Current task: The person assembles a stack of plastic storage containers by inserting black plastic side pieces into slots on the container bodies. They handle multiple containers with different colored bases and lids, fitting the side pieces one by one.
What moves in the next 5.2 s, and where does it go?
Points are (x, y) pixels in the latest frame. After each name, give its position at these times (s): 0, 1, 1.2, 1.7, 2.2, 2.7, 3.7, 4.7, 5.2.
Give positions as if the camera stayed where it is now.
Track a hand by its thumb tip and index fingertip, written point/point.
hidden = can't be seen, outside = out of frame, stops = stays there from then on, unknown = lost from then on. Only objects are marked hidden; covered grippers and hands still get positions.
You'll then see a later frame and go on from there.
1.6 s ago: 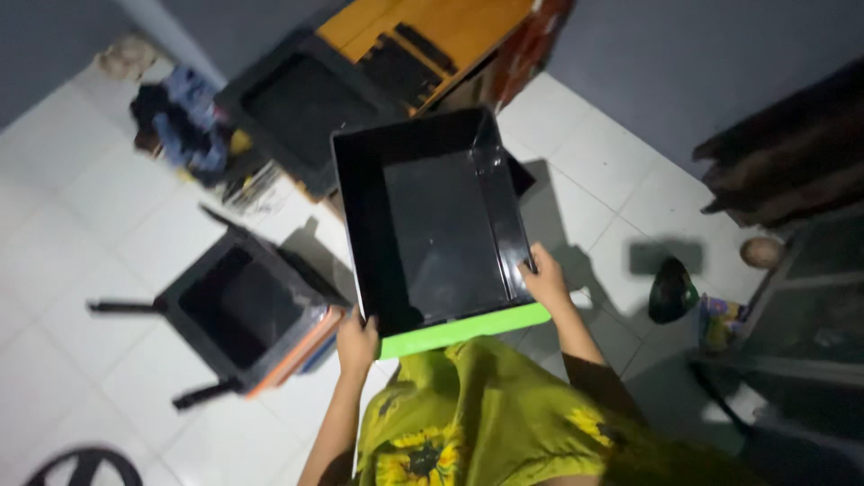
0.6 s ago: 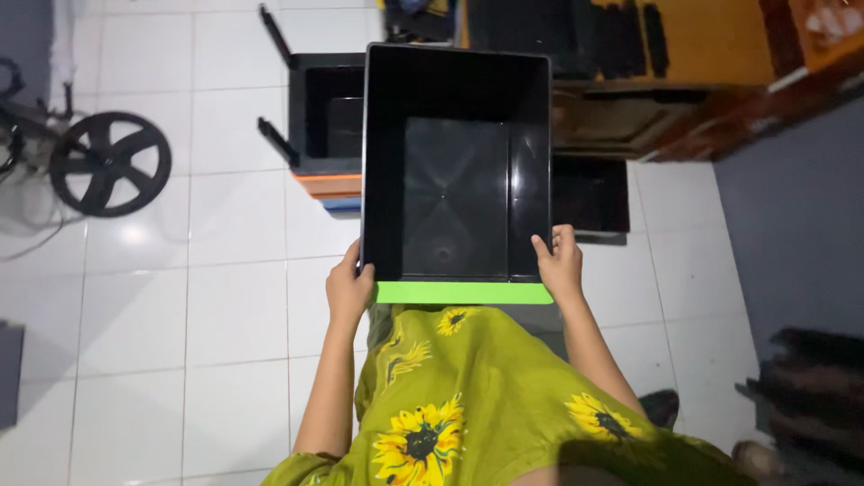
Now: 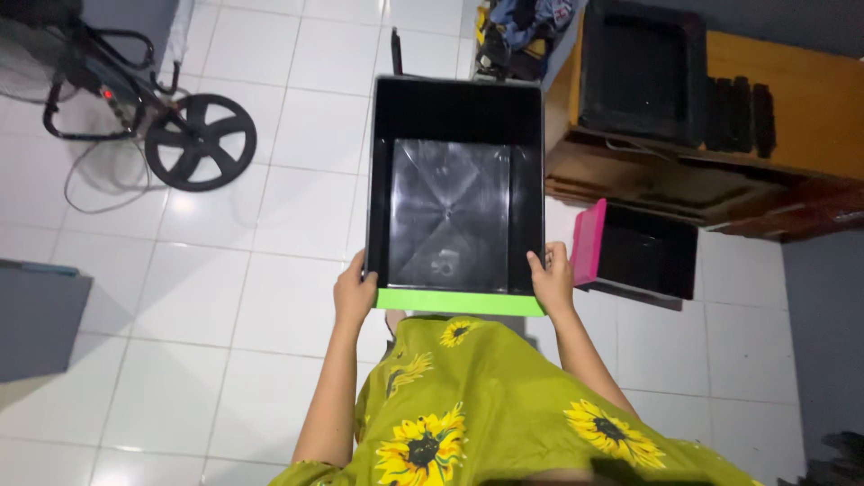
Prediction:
black drawer with green front: (458, 197) (428, 180) (420, 173) (410, 155) (409, 143) (416, 141) (413, 121) (413, 108) (432, 119)
left hand: (374, 274)/(367, 247) (358, 238)/(355, 218) (355, 230)/(352, 209) (348, 209)/(345, 189) (354, 195)/(349, 174) (363, 192)/(358, 175) (365, 194)/(372, 199) (368, 179)/(374, 181) (378, 196)/(381, 190)
right hand: (529, 254)/(545, 252) (487, 230)/(500, 228) (477, 218)/(488, 216) (461, 198)/(472, 198) (457, 195)/(471, 190) (423, 241)/(417, 212) (430, 209)/(415, 190) (431, 195)/(424, 172) (437, 201)/(443, 181)

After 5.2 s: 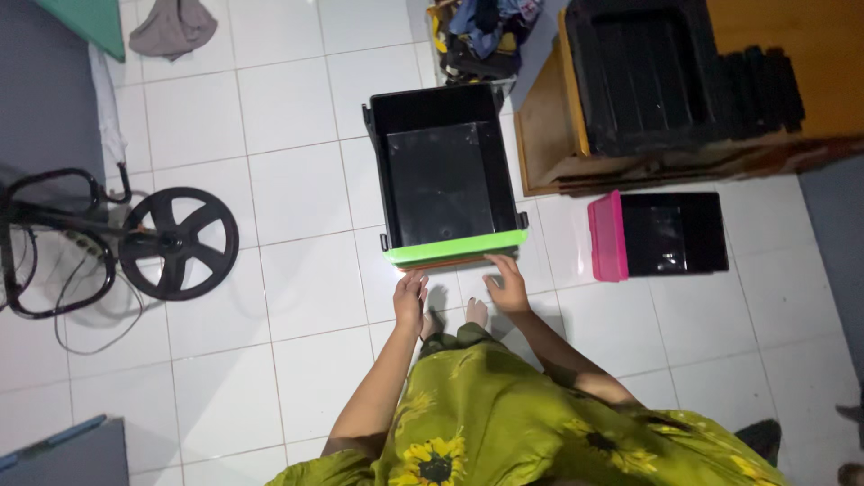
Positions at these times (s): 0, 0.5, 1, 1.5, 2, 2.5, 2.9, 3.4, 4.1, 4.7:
black rectangular plastic frame: (645, 70) (645, 70) (645, 70) (645, 70) (645, 70) (641, 101) (631, 122) (630, 120) (634, 126) (650, 143)
left hand: (416, 280)/(415, 269) (446, 279)/(449, 267) (541, 269)/(543, 260) (618, 253)/(618, 242) (589, 214)/(586, 206) (608, 153)/(577, 136) (608, 150)/(563, 133) (596, 161)/(564, 136) (593, 166)/(563, 136) (611, 200)/(576, 168)
right hand: (486, 277)/(487, 255) (541, 287)/(548, 269) (643, 293)/(652, 279) (731, 289)/(741, 276) (723, 238)/(737, 221) (708, 164)/(753, 138) (694, 163)/(742, 136) (699, 163)/(733, 139) (705, 178)/(745, 157) (736, 208)/(780, 186)

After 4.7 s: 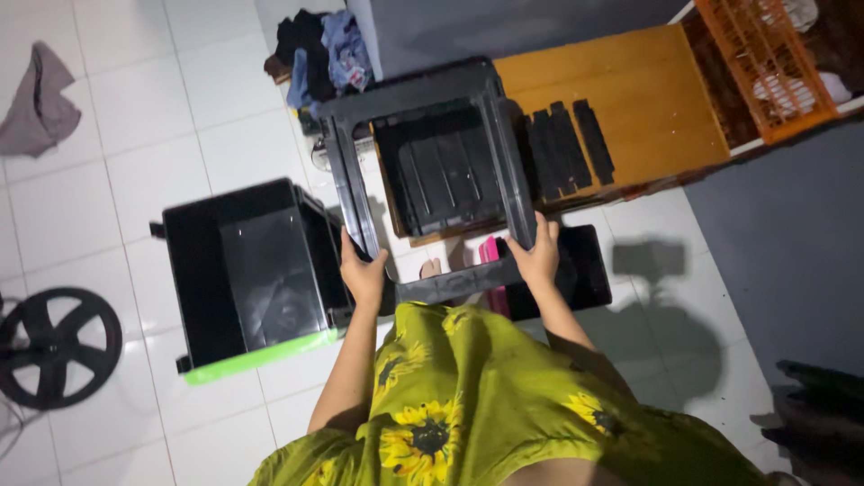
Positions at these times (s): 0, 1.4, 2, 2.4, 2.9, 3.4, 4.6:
black rectangular plastic frame: (431, 186) (295, 356) (219, 374) (236, 358) (235, 309) (236, 284) (243, 274)
left hand: (384, 252)/(343, 228) (281, 420)/(220, 419) (196, 438)/(133, 432) (208, 414)/(155, 400) (206, 366)/(154, 351) (203, 335)/(157, 318) (213, 327)/(172, 308)
right hand: (507, 238)/(536, 212) (414, 343)/(426, 309) (345, 373)/(359, 342) (350, 374)/(368, 344) (339, 331)/(355, 302) (324, 306)/(342, 278) (328, 305)/(339, 276)

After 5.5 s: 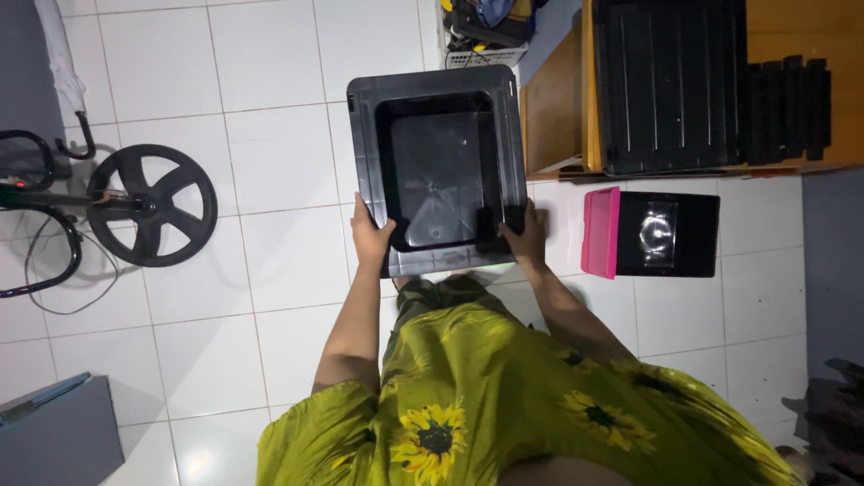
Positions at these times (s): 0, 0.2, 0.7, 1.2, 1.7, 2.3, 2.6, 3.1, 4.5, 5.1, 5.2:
black rectangular plastic frame: (437, 171) (439, 175) (437, 174) (439, 174) (443, 173) (445, 168) (460, 167) stops
left hand: (392, 222)/(355, 194) (393, 224)/(355, 194) (391, 224)/(354, 195) (393, 221)/(355, 191) (400, 236)/(369, 204) (409, 241)/(376, 212) (421, 254)/(389, 215) (428, 258)/(397, 216) (597, 288)/(613, 265) (631, 264)/(648, 240) (644, 241)/(662, 216)
right hand: (500, 223)/(531, 195) (499, 229)/(530, 201) (498, 228)/(527, 199) (498, 229)/(527, 199) (500, 231)/(536, 204) (499, 229)/(533, 199) (499, 242)/(539, 216) (503, 243)/(543, 217) (666, 326)/(685, 315) (674, 296)/(689, 284) (687, 278)/(698, 267)

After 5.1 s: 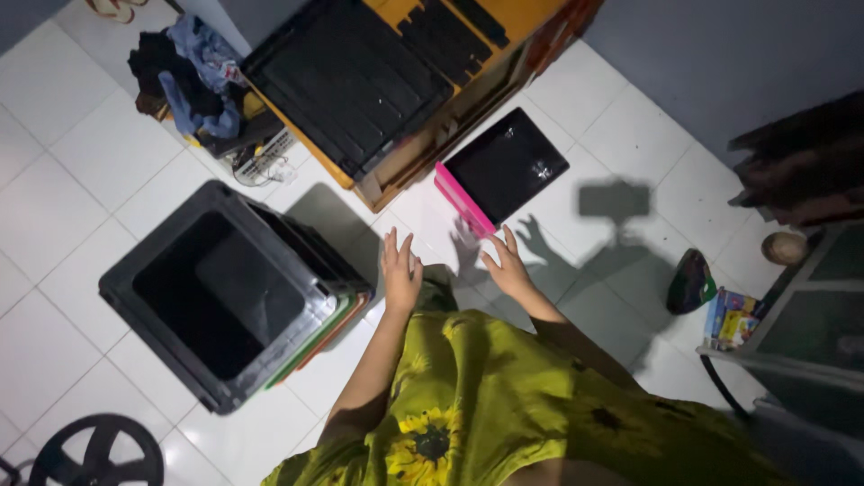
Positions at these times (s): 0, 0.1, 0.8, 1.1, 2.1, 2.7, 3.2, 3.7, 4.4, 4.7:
black plastic side piece: (479, 19) (479, 19) (479, 19) (479, 19) (525, 28) (522, 23) (485, 4) (439, 32) (373, 152) (369, 216)
left hand: (418, 262)/(411, 236) (411, 239)/(404, 213) (412, 163)/(408, 135) (424, 147)/(422, 121) (505, 67)/(503, 40) (503, 47)/(498, 21) (492, 38)/(481, 15) (458, 42)/(437, 32) (397, 165)/(374, 159) (383, 245)/(363, 232)
right hand: (481, 254)/(487, 234) (478, 233)/(484, 217) (471, 174)/(475, 162) (482, 142)/(485, 131) (541, 55)/(546, 36) (541, 45)/(549, 25) (511, 26)/(522, 3) (472, 45)/(478, 20) (416, 137)/(391, 112) (364, 183)/(341, 186)

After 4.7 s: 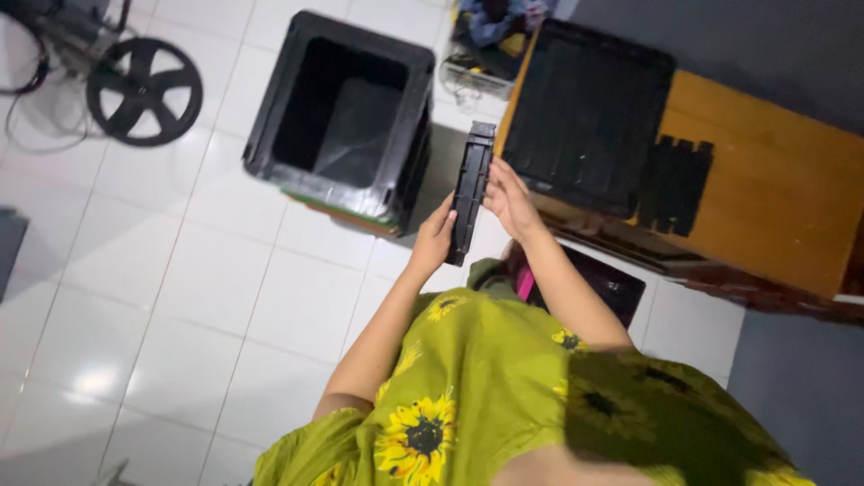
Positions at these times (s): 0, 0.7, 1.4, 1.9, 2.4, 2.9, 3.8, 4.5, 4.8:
black plastic side piece: (470, 193) (401, 184) (415, 88) (403, 32) (404, 30) (411, 28) (419, 35) (431, 51) (424, 41)
left hand: (453, 214)/(454, 192) (393, 236)/(384, 214) (399, 136)/(385, 120) (410, 121)/(405, 106) (410, 120)/(408, 106) (413, 120)/(412, 106) (433, 56)/(430, 26) (437, 65)/(434, 35) (438, 67)/(437, 37)
right hand: (496, 170)/(483, 154) (425, 170)/(423, 157) (420, 95)/(433, 79) (406, 53)/(425, 36) (410, 56)/(424, 36) (419, 54)/(430, 35) (427, 65)/(432, 44) (441, 80)/(445, 47) (451, 35)/(456, 29)

